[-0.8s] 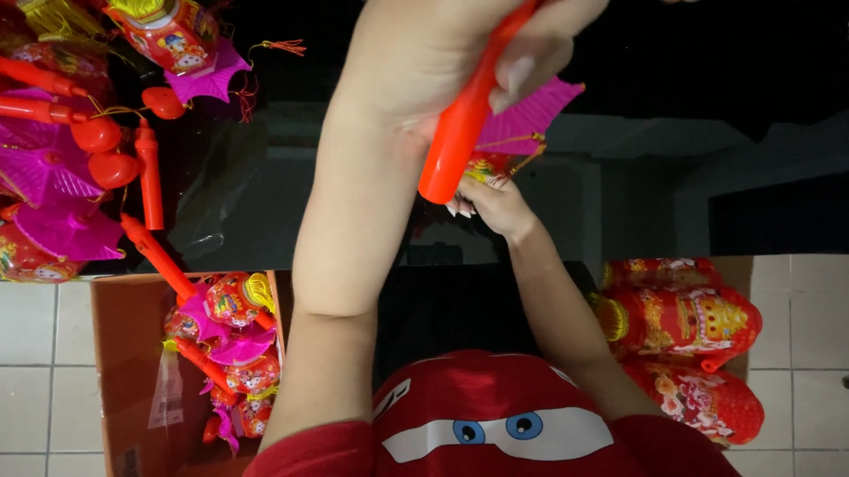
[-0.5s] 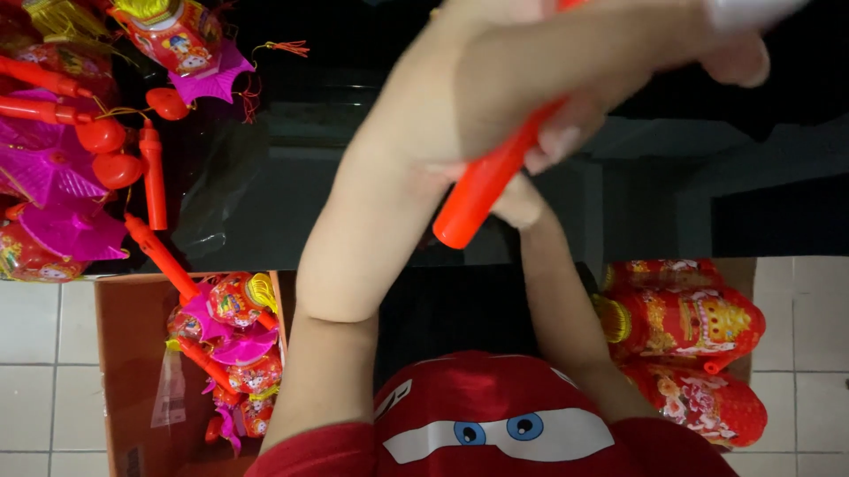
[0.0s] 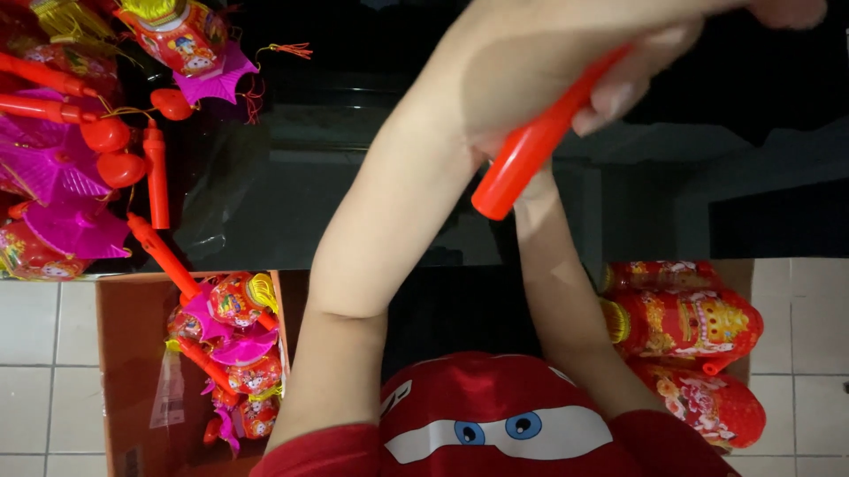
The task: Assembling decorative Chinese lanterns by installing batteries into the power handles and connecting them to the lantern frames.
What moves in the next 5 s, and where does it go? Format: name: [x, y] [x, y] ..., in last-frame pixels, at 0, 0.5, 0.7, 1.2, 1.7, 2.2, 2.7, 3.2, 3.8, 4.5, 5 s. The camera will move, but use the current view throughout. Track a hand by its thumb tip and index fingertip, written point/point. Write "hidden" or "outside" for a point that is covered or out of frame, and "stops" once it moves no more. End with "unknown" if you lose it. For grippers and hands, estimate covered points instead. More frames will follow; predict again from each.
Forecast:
red lantern with pink roof and red handle: [531, 148] [520, 148] [526, 151] [512, 151] [490, 161] [507, 166] [515, 164] [525, 128] [468, 111] [451, 99] [452, 105]
left hand: outside/[615, 74] [635, 9]/[644, 63] [568, 75]/[570, 84] [448, 155]/[409, 144] [463, 163]/[444, 162] [456, 179]/[435, 142] [439, 187]/[429, 148] [488, 195]/[426, 60] [484, 165]/[452, 121] [465, 148]/[439, 81] [456, 150]/[442, 96]
right hand: [465, 193]/[464, 187] [470, 198]/[475, 176] [474, 203]/[480, 175] [481, 213]/[500, 167] [470, 207]/[492, 178] [482, 196]/[504, 165] [490, 187]/[513, 155] [495, 189]/[488, 148] [490, 195]/[540, 100] [496, 174]/[525, 111] [457, 221]/[435, 209]

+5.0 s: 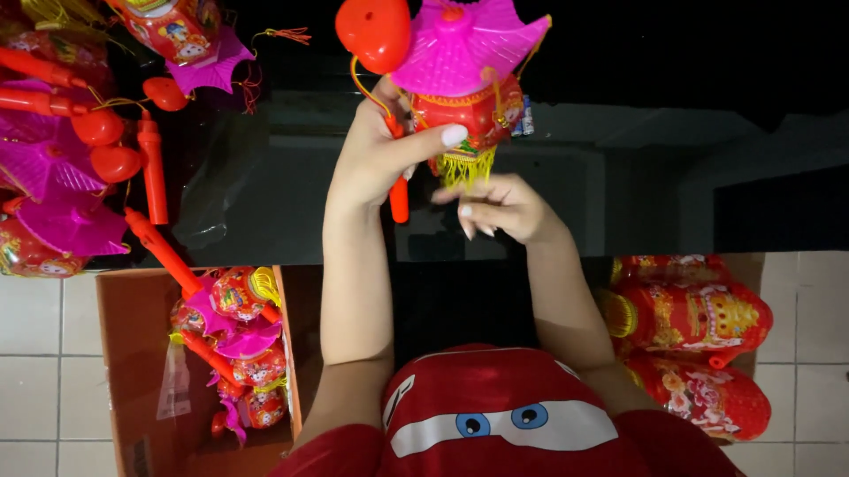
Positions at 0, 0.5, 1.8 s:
red lantern with pink roof and red handle: [458, 86] [456, 82] [469, 148]
left hand: [461, 135]/[447, 76] [454, 127]/[437, 69] [443, 207]/[454, 123]
right hand: [461, 209]/[438, 196] [485, 176]/[478, 169] [512, 234]/[526, 103]

